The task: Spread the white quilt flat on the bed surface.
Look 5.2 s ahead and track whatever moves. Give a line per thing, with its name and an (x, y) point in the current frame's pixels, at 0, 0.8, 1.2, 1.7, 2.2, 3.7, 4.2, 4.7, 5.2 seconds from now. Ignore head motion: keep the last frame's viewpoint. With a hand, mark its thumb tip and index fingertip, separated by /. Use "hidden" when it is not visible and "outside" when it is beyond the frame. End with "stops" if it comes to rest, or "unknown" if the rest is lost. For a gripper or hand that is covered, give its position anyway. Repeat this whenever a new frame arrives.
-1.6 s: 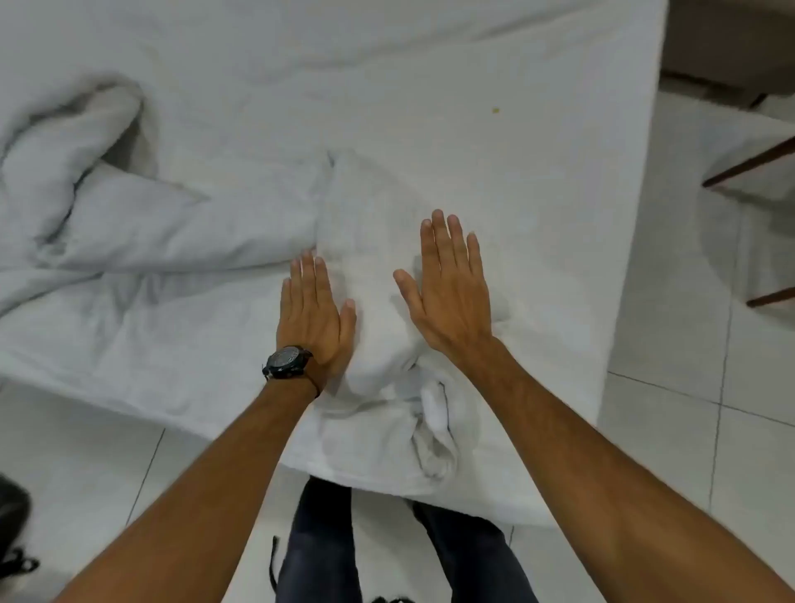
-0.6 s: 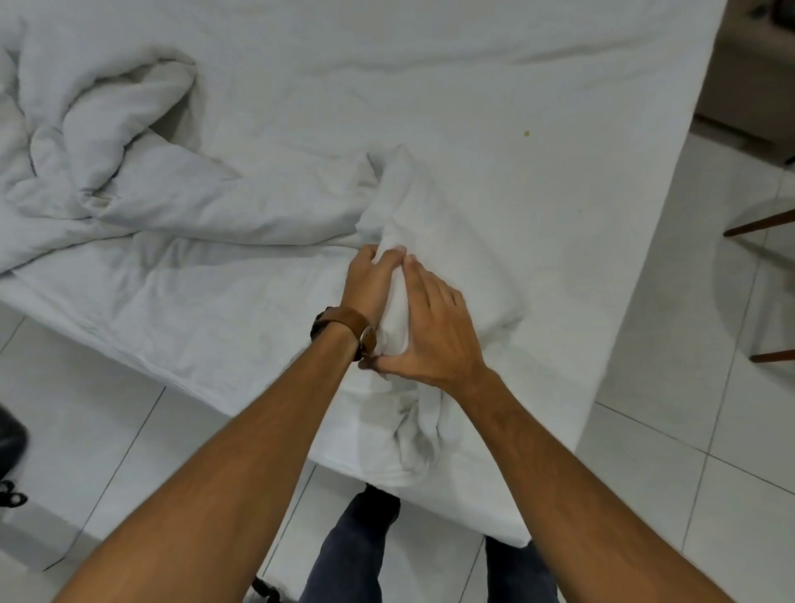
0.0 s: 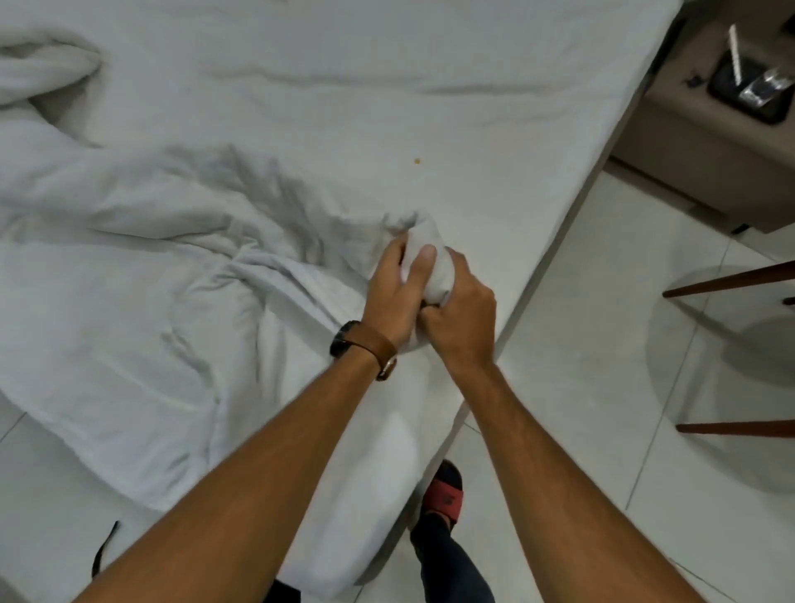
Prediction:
white quilt: (186, 267) (240, 270) (266, 287) (267, 331) (302, 422) (218, 291) (180, 269) (170, 246) (117, 188)
left hand: (431, 246)/(428, 242) (393, 311)/(390, 295) (421, 378)/(402, 341) (385, 449)/(350, 431) outside (272, 358)/(261, 312) (227, 308)/(219, 267) (180, 200)/(165, 152) (159, 106)/(171, 73)
right hand: (424, 297)/(443, 250) (499, 276)/(492, 240) (483, 368)/(454, 338) (445, 407)/(424, 364) (478, 509)/(491, 500) (305, 356)/(340, 324) (278, 331)/(318, 307) (211, 276)/(249, 256) (156, 188)/(199, 186)

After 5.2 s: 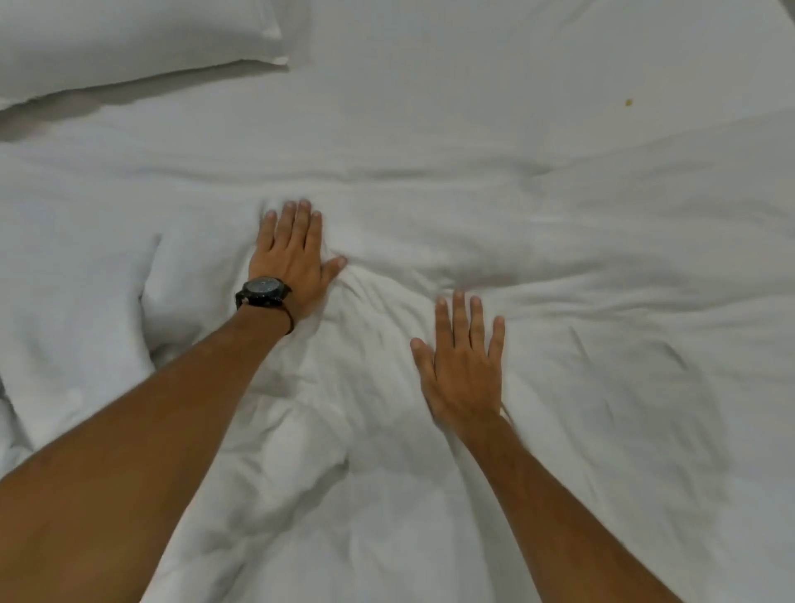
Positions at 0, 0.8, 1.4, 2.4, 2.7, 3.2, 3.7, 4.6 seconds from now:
white quilt: (397, 373) (435, 354) (322, 391) (178, 436) (87, 455) (21, 513) outside outside
left hand: (339, 253)/(308, 213) (333, 253)/(306, 229) (259, 394)/(254, 341) (107, 482)/(169, 411) (37, 499)/(82, 440) outside outside outside
right hand: (421, 340)/(449, 301) (379, 370)/(410, 336) (303, 435)/(345, 397) (114, 519)/(203, 461) (8, 518)/(90, 495) outside outside outside

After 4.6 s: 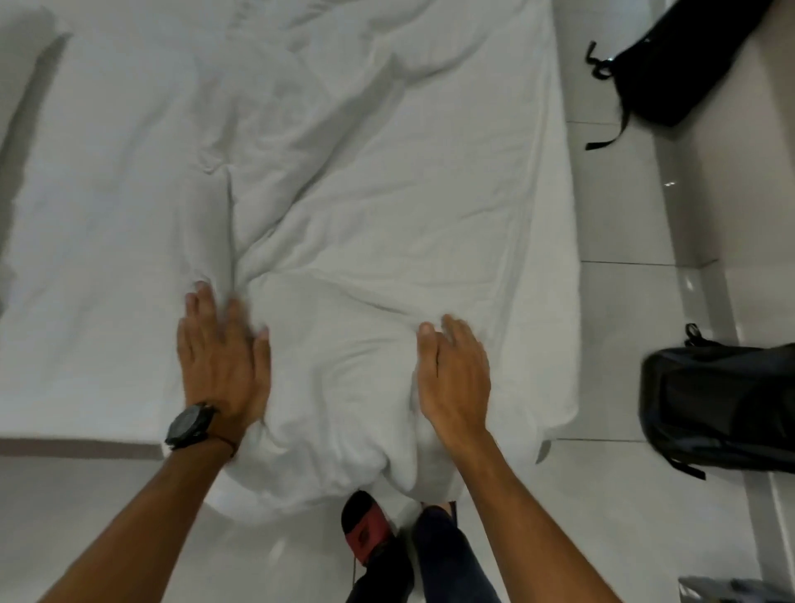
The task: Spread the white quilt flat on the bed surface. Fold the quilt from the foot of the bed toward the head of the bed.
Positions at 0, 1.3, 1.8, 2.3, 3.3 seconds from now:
white quilt: (360, 211) (390, 245) (376, 327) (358, 357) (348, 360)
left hand: (259, 331)/(226, 297) (321, 417)/(294, 379) (268, 452)/(219, 433) (265, 460)/(293, 439) (228, 556)/(269, 534)
right hand: (433, 328)/(434, 322) (462, 476)/(486, 434) (410, 499)/(453, 491) (410, 473)/(400, 459) (358, 575)/(328, 554)

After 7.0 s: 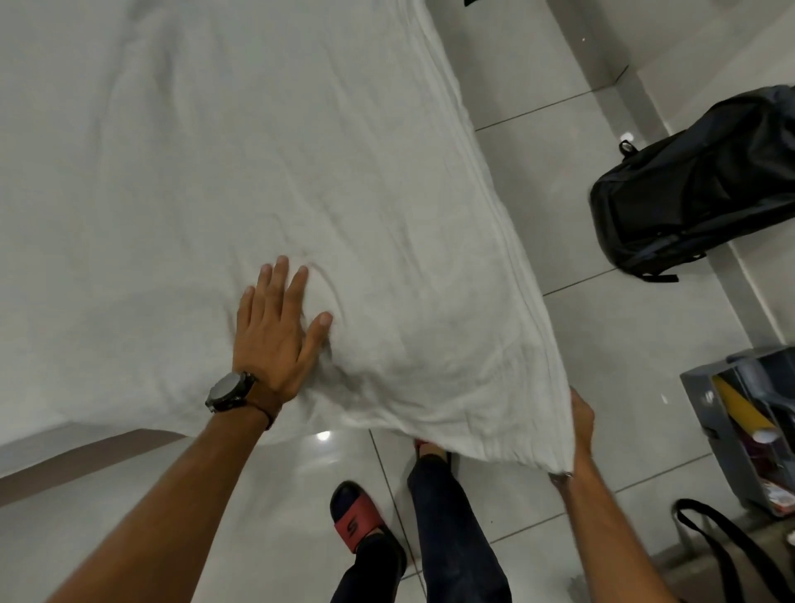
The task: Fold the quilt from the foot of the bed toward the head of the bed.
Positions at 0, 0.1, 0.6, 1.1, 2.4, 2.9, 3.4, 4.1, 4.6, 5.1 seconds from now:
white quilt: (298, 199) (292, 207) (267, 224) (296, 265) (263, 316) (195, 258) (174, 214) outside outside (205, 60)
left hand: (322, 312)/(297, 270) (315, 331)/(288, 288) (120, 382)/(82, 375) (210, 405)/(212, 399) (110, 602)/(160, 555) outside/(59, 591) (40, 580)/(119, 517) outside outside (164, 129)/(141, 99)
right hand: (534, 396)/(540, 394) (537, 396)/(537, 391) (428, 302)/(465, 276) (446, 329)/(430, 326) (371, 465)/(365, 445) (443, 453)/(414, 423) (369, 476)/(393, 430) outside/(410, 40) outside (237, 126)/(246, 87)

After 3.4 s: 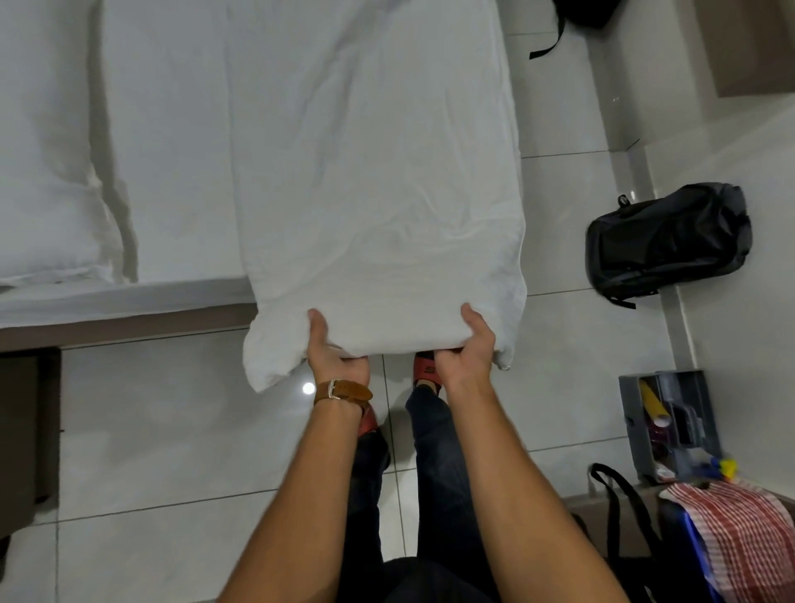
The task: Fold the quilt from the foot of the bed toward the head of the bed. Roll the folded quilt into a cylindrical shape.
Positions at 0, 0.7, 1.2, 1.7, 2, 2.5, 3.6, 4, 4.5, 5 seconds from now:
white quilt: (379, 174) (376, 46) (361, 24) (367, 78) (367, 78) (367, 78) (374, 95) (375, 90) (368, 83) (370, 101)
left hand: (325, 306)/(334, 303) (276, 104)/(267, 129) outside (344, 119)/(330, 95) (319, 134)/(300, 114) (263, 153)/(245, 146) (256, 183)/(274, 192) (271, 173)/(289, 181) (304, 148)/(300, 169) (308, 187)/(303, 200)
right hand: (452, 307)/(456, 302) (502, 120)/(518, 135) outside (384, 127)/(392, 103) (414, 132)/(425, 107) (435, 167)/(442, 148) (455, 156)/(448, 166) (458, 145)/(445, 166) (447, 139)/(453, 149) (463, 178)/(480, 184)

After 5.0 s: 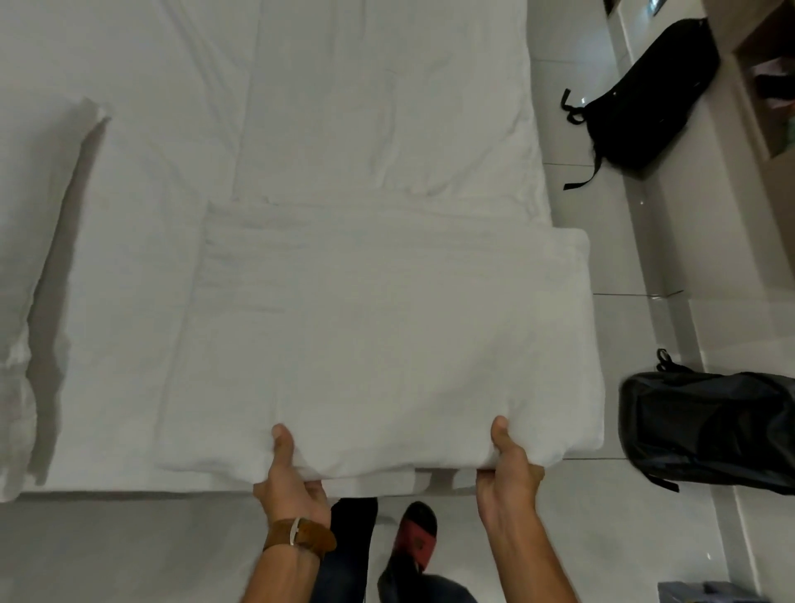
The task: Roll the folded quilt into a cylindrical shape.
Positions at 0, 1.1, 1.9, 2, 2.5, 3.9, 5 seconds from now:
white quilt: (385, 286) (402, 284) (403, 160) (403, 160) (403, 160) (405, 167) (397, 259)
left hand: (284, 422)/(277, 426) (284, 296)/(266, 296) (351, 231)/(333, 200) (341, 228)/(317, 200) (324, 287)/(313, 226) (308, 262)/(331, 223) (242, 461)/(296, 385)
right hand: (494, 418)/(515, 415) (542, 291)/(556, 279) (433, 227)/(445, 201) (446, 224)/(461, 199) (504, 238)/(525, 213) (471, 269)/(457, 233) (537, 427)/(501, 362)

